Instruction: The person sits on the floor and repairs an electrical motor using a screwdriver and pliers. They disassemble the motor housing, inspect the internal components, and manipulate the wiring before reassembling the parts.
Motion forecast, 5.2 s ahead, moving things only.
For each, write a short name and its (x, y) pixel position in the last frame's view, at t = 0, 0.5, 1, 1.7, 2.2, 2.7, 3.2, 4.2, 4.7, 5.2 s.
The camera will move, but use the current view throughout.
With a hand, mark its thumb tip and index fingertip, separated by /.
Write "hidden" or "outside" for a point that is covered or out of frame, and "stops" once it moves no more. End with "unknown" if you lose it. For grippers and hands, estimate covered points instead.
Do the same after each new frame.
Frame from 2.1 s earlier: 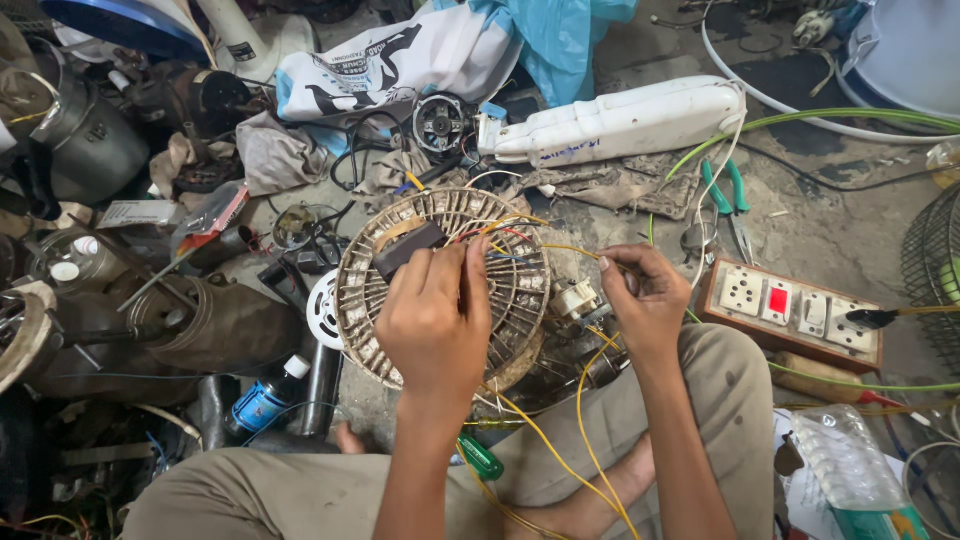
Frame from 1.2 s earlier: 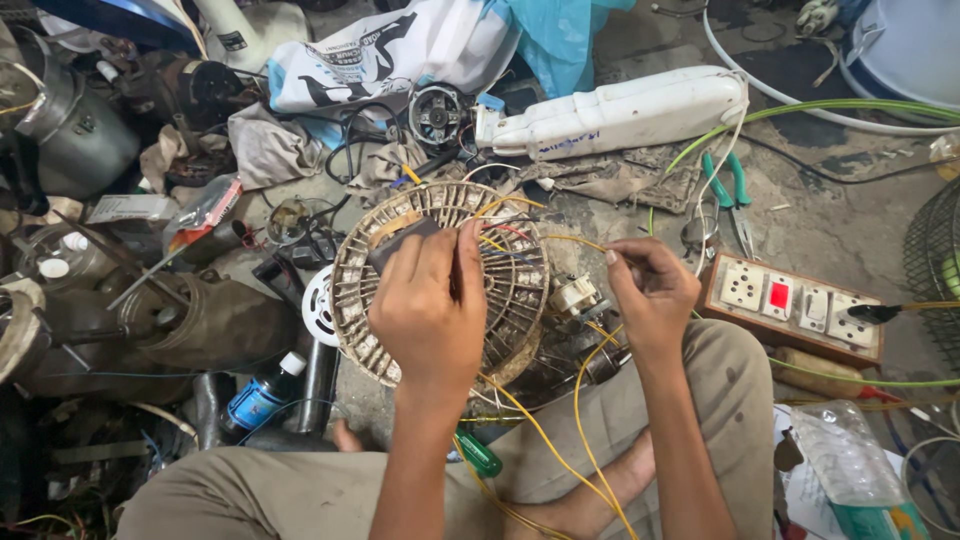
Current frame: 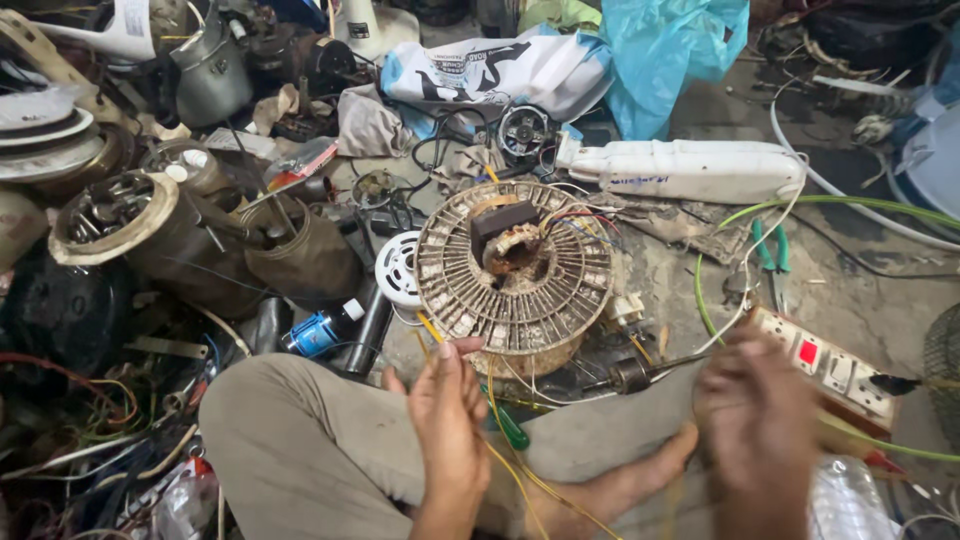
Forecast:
yellow test lead wire: (547, 489) (508, 525) (569, 474) (612, 503) (725, 435) (751, 438) (660, 420) (652, 443) (684, 397) (678, 402)
motor stator with coloured wires: (507, 234) (507, 234) (507, 234) (507, 234) (507, 234) (507, 234) (507, 234) (597, 211) (640, 228) (641, 231)
left hand: (447, 351)/(475, 347) (487, 354)/(535, 344) (443, 320)/(470, 335) (564, 382)/(593, 400) (757, 308)/(772, 322) (696, 383)/(696, 384) (514, 369)/(519, 364) (572, 221)/(572, 184) (640, 226)/(622, 215) (620, 230)/(615, 208)
right hand: (753, 350)/(750, 340) (515, 373)/(526, 355) (891, 432)/(892, 438) (930, 390)/outside (761, 497)/(755, 470) (846, 326)/(833, 294) (702, 252)/(725, 228) (655, 303)/(669, 290) (699, 304)/(696, 299) (696, 303)/(696, 301)

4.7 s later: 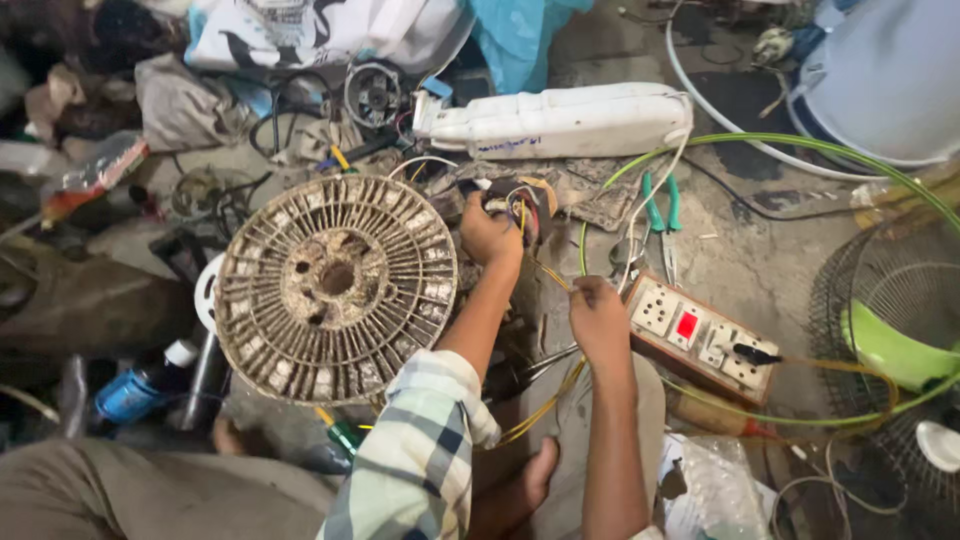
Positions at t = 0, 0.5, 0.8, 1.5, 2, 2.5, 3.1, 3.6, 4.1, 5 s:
yellow test lead wire: (547, 405) (542, 412) (535, 416) (548, 281) (559, 290) (531, 435) (477, 464) (457, 467) stops
motor stator with coloured wires: (518, 206) (526, 205) (527, 208) (522, 240) stops
white and blue fan stand with motor housing: (543, 121) (543, 121) (543, 121) (543, 121) (558, 151) (547, 195) (480, 177) (485, 175) (491, 175) (507, 159)
motor rotor with shaft: (525, 369) (525, 369) (525, 369) (525, 369) (525, 369) (525, 369) (525, 369) (511, 377) (561, 144) (401, 188)
left hand: (512, 206)/(492, 194) (498, 208)/(490, 184) (526, 234)/(507, 223) (363, 101)/(337, 87) (381, 107)/(367, 114) (369, 165)/(355, 176) (334, 242)/(325, 225) (320, 203)/(347, 212) (338, 204)/(356, 200) (350, 207)/(361, 208)
right hand: (577, 290)/(577, 282) (574, 288)/(578, 284) (573, 287)/(580, 283) (582, 297)/(587, 288) (579, 309)/(588, 303) (582, 295)/(593, 296) (554, 351)/(558, 341) (513, 404)/(515, 373) (527, 143)/(546, 119) (377, 193)/(413, 176)

